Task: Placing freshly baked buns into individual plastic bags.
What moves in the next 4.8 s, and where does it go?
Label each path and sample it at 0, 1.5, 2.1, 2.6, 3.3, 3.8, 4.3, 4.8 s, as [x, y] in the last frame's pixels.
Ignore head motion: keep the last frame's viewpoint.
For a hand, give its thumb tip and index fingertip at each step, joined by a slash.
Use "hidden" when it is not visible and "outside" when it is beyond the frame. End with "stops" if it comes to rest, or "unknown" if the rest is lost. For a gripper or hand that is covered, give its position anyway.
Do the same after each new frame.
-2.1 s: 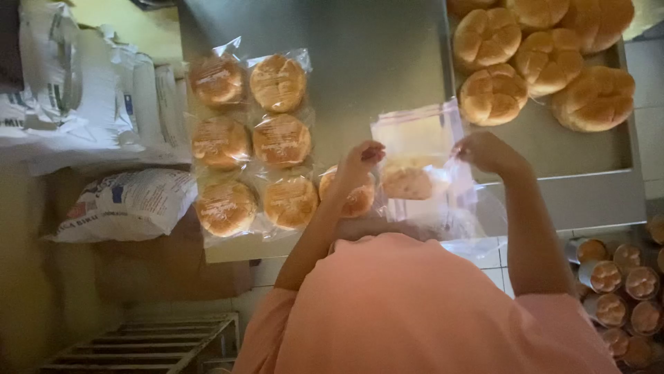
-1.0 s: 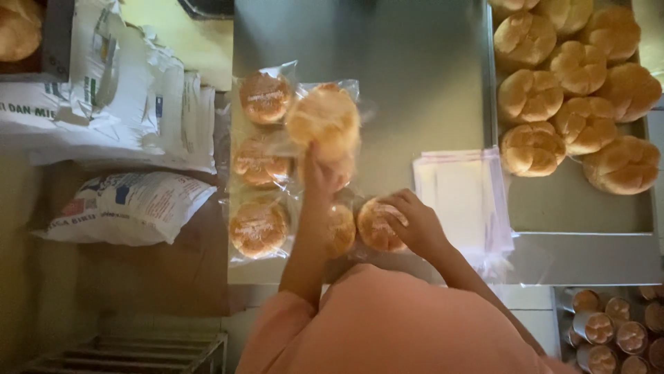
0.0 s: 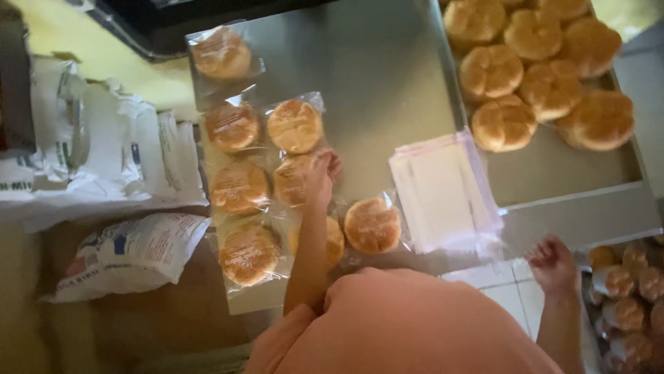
round golden bun: [504, 124] [525, 122] [521, 118] [530, 119] [615, 136] [663, 167] [652, 181] [614, 198]
clear plastic bag: hidden [438, 194] [438, 194] [437, 192] [455, 185] [444, 197] [440, 198] [460, 191]
left hand: [327, 154]/[331, 156] [398, 176]/[392, 176] [432, 187]/[416, 177] [428, 186]/[421, 182] [448, 170]/[442, 176] [425, 186]/[424, 185] [420, 178]/[410, 183] [437, 172]/[430, 172]
right hand: [548, 239]/[540, 248] [521, 133]/[516, 136] [536, 121]/[514, 119] [545, 116]/[517, 112] [611, 131]/[569, 113] [647, 165]/[605, 139] [637, 171]/[595, 148] [604, 171]/[554, 160]

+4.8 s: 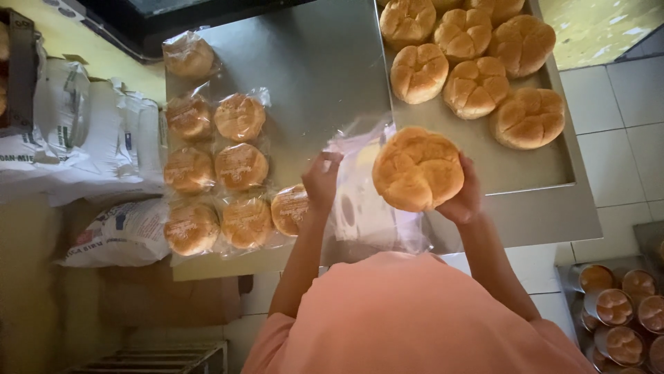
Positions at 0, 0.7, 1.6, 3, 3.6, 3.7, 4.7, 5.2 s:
round golden bun: [418, 169] [408, 168] [410, 157] [411, 164] [408, 173] [409, 167] [438, 124] [443, 118]
clear plastic bag: [365, 177] [354, 168] [362, 170] [377, 138] [362, 129] [365, 124] [427, 83] [410, 91]
left hand: [340, 158]/[335, 158] [358, 163]/[356, 159] [362, 161]/[362, 146] [378, 154]/[384, 133] [395, 151]/[401, 134] [395, 150]/[400, 134] [382, 154]/[383, 143] [426, 179]/[425, 170]
right hand: [464, 153]/[429, 144] [447, 143]/[414, 140] [451, 139]/[420, 132] [443, 147]/[417, 143] [422, 157]/[406, 151] [427, 156]/[415, 147] [488, 137]/[466, 110] [479, 141]/[457, 117]

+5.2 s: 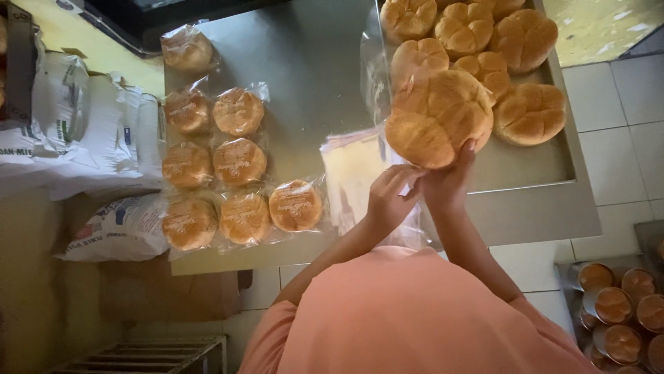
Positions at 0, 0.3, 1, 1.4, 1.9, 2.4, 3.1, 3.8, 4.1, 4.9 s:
round golden bun: [439, 118] [438, 121] [432, 130] [426, 131] [398, 134] [399, 130] [415, 122] [372, 140] [363, 167] [356, 149]
clear plastic bag: [406, 91] [412, 99] [412, 93] [406, 100] [387, 123] [399, 122] [410, 126] [372, 140] [363, 167] [356, 149]
left hand: [421, 180]/[419, 171] [428, 179]/[425, 167] [410, 145]/[411, 130] [427, 162]/[426, 133] [413, 156]/[418, 143] [431, 184]/[440, 176] [382, 167]/[352, 145] [335, 142]/[344, 134] [343, 157]/[335, 159] [348, 164]/[348, 153]
right hand: [474, 143]/[453, 118] [454, 156]/[452, 134] [414, 168]/[443, 133] [412, 163]/[444, 127] [399, 172]/[409, 144] [412, 154]/[428, 145] [460, 118]/[438, 100] [394, 166]/[399, 148] [380, 172]/[392, 158] [372, 183]/[376, 160]

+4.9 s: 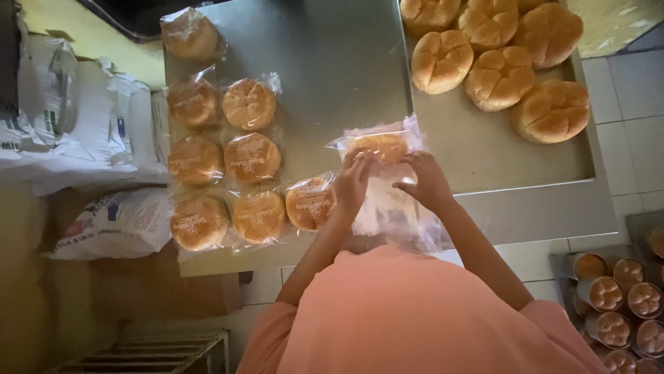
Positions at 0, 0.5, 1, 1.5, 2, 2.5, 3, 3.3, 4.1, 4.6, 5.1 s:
round golden bun: [378, 149] [379, 141] [380, 132] [376, 143] [392, 147] [380, 169] [354, 166] [355, 186] [358, 178] [365, 181] [385, 174]
clear plastic bag: [378, 149] [379, 143] [380, 127] [378, 132] [390, 147] [391, 150] [368, 157] [368, 175] [368, 172] [373, 176] [390, 170]
left hand: [368, 163]/[369, 152] [353, 133]/[352, 132] [346, 117]/[345, 116] [326, 123]/[328, 119] [314, 140]/[313, 135] [323, 136]/[323, 129] [336, 152]/[334, 123] [331, 155]/[328, 125] [338, 162]/[334, 130] [346, 162]/[350, 134] [367, 169]/[372, 139]
right hand: [395, 184]/[400, 161] [412, 161]/[411, 150] [424, 128]/[428, 122] [447, 141]/[425, 113] [459, 151]/[454, 149] [488, 124]/[487, 131] [353, 131]/[350, 115] [341, 127]/[337, 117] [346, 134]/[342, 126] [386, 118]/[383, 115] [395, 127]/[397, 125]

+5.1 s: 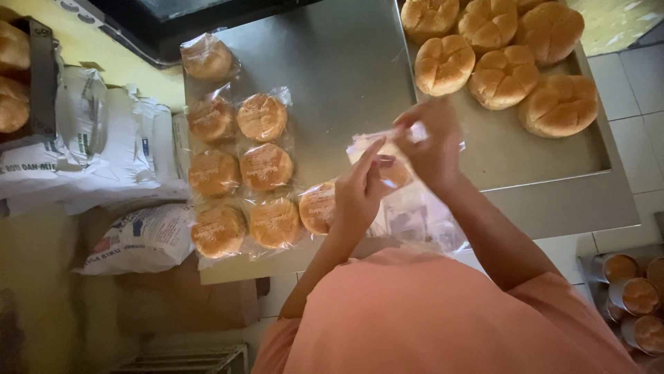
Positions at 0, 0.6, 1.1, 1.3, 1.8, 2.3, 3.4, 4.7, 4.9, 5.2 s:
round golden bun: [392, 172] [411, 177] [420, 182] [422, 181] [421, 173] [422, 164] [397, 199] [395, 188] stops
clear plastic bag: [397, 168] [416, 171] [429, 175] [430, 174] [432, 166] [430, 158] [397, 196] [397, 190] stops
left hand: [375, 168]/[378, 139] [391, 166]/[399, 141] [398, 170]/[405, 137] [402, 168]/[407, 137] [389, 156]/[394, 135] [387, 148]/[391, 128] [358, 164]/[358, 157] [358, 172]/[365, 170] [357, 166]/[363, 173] [360, 162]/[358, 148]
right hand: [400, 127]/[402, 125] [411, 136]/[413, 134] [411, 145]/[414, 133] [417, 140]/[421, 137] [633, 87]/[630, 101] [492, 152]/[493, 128] [419, 156]/[415, 159] [432, 158]/[428, 160] [433, 159]/[431, 163] [436, 152]/[433, 147]

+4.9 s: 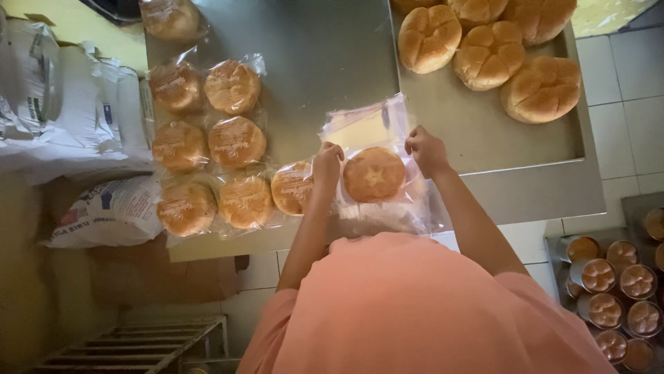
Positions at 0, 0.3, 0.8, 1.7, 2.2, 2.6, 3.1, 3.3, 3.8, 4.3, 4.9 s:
round golden bun: [373, 175] [376, 173] [371, 185] [286, 169] [298, 158] [232, 22] [215, 29] stops
clear plastic bag: [373, 177] [377, 175] [370, 185] [286, 172] [297, 158] [234, 22] [216, 29] stops
left hand: [334, 152]/[341, 159] [338, 147]/[336, 133] [329, 163]/[333, 151] [259, 175]/[289, 173] [259, 176]/[267, 181] [205, 207]/[225, 208] [201, 197]/[218, 200] [226, 174]/[240, 178] [317, 165]/[311, 157] [320, 145]/[305, 147] [322, 139]/[319, 128]
right hand: [413, 147]/[411, 151] [416, 140]/[414, 134] [401, 155]/[406, 151] [318, 157]/[323, 142] [308, 141]/[297, 138] [242, 26]/[246, 41] [347, 108]/[340, 116] [468, 139]/[464, 149] [530, 249]/[520, 246] [602, 232]/[602, 228] [557, 111]/[547, 116]

